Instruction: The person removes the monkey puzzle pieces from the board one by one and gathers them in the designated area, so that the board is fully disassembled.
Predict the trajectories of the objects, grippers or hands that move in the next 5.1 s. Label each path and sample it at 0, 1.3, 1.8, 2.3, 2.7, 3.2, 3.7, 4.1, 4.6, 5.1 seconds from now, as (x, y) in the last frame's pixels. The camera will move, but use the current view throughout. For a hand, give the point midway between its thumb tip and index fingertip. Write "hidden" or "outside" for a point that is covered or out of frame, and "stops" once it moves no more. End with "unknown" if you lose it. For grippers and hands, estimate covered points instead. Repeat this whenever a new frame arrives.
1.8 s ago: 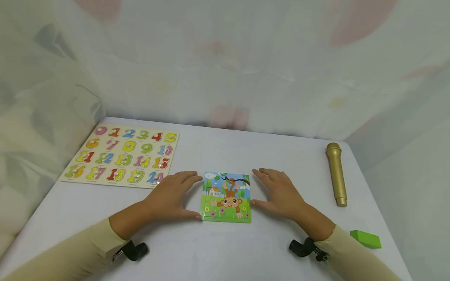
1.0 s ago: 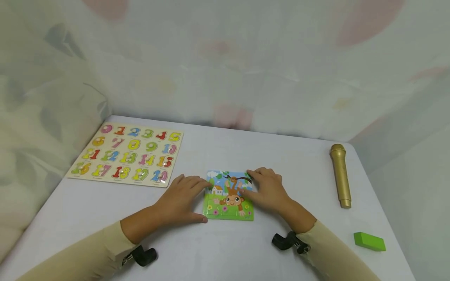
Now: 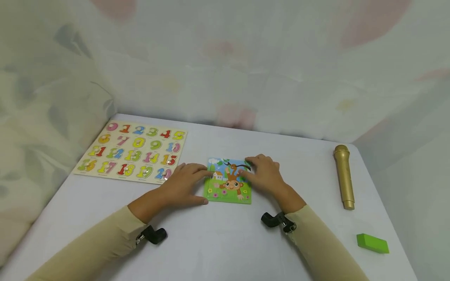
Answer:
right hand: (238, 166) (221, 161) (211, 164) (211, 165) (211, 166) (211, 166) (214, 165) (211, 163) stops

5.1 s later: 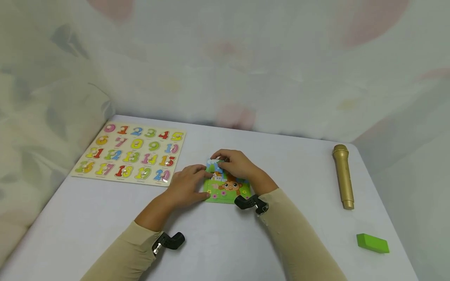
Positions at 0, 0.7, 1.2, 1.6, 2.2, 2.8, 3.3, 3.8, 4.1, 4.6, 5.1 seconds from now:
jigsaw piece with sky and leaves: (217, 167) (228, 164) (238, 164) (246, 165) (255, 167) (257, 169) (257, 169) (258, 170) (258, 170) (258, 170) hidden
left hand: (206, 186) (205, 186) (205, 186) (205, 186) (205, 186) (205, 186) (205, 186) (206, 186) (207, 185) (213, 184) (215, 187)
right hand: (210, 162) (222, 158) (234, 158) (241, 159) (251, 162) (253, 163) (253, 163) (254, 162) (252, 157) (236, 155) (223, 161)

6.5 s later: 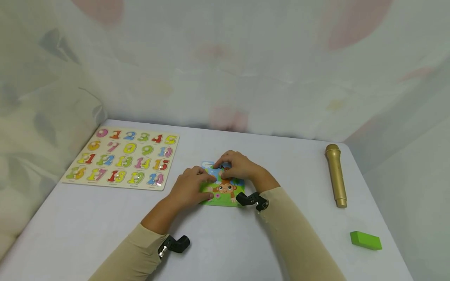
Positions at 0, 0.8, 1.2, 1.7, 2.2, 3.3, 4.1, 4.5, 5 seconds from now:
jigsaw piece with monkey tail: (221, 170) (220, 171) (221, 170) (221, 169) (222, 168) (243, 168) (260, 168) (268, 169) (270, 170)
right hand: (213, 173) (216, 171) (214, 169) (214, 166) (215, 165) (236, 161) (256, 163) (265, 164) (266, 166)

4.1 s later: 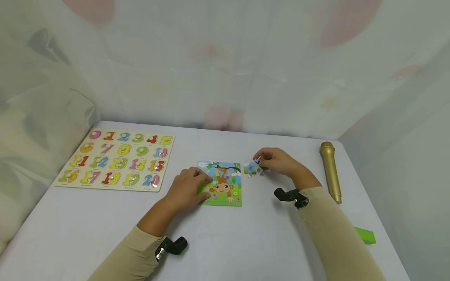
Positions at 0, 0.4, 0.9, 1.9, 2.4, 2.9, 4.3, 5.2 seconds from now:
jigsaw piece with monkey tail: (257, 167) (264, 168) (266, 169) stops
left hand: (205, 188) (206, 189) (206, 188) (205, 187) (214, 188) (220, 188) stops
right hand: (252, 162) (261, 163) (262, 165) (263, 162) (259, 157) (242, 158) (222, 174) (222, 167)

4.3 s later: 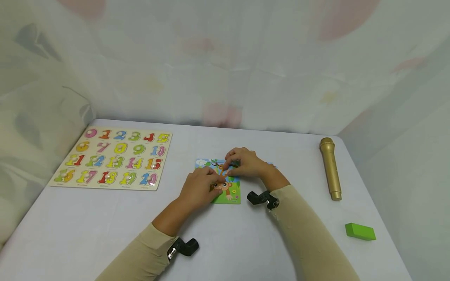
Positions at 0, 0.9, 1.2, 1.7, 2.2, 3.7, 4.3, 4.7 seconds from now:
jigsaw piece with branch and cloud: (230, 168) (229, 167) (230, 166) (232, 164) (241, 162) (281, 166) (287, 167) (287, 168)
right hand: (221, 172) (220, 165) (221, 164) (224, 159) (234, 154) (274, 159) (279, 162) (279, 162)

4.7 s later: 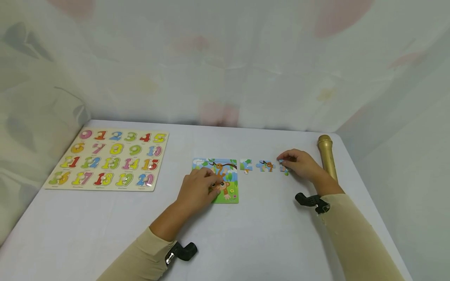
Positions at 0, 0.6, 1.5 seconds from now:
left hand: (216, 187) (216, 186) (207, 189)
right hand: (277, 161) (277, 160) (265, 155)

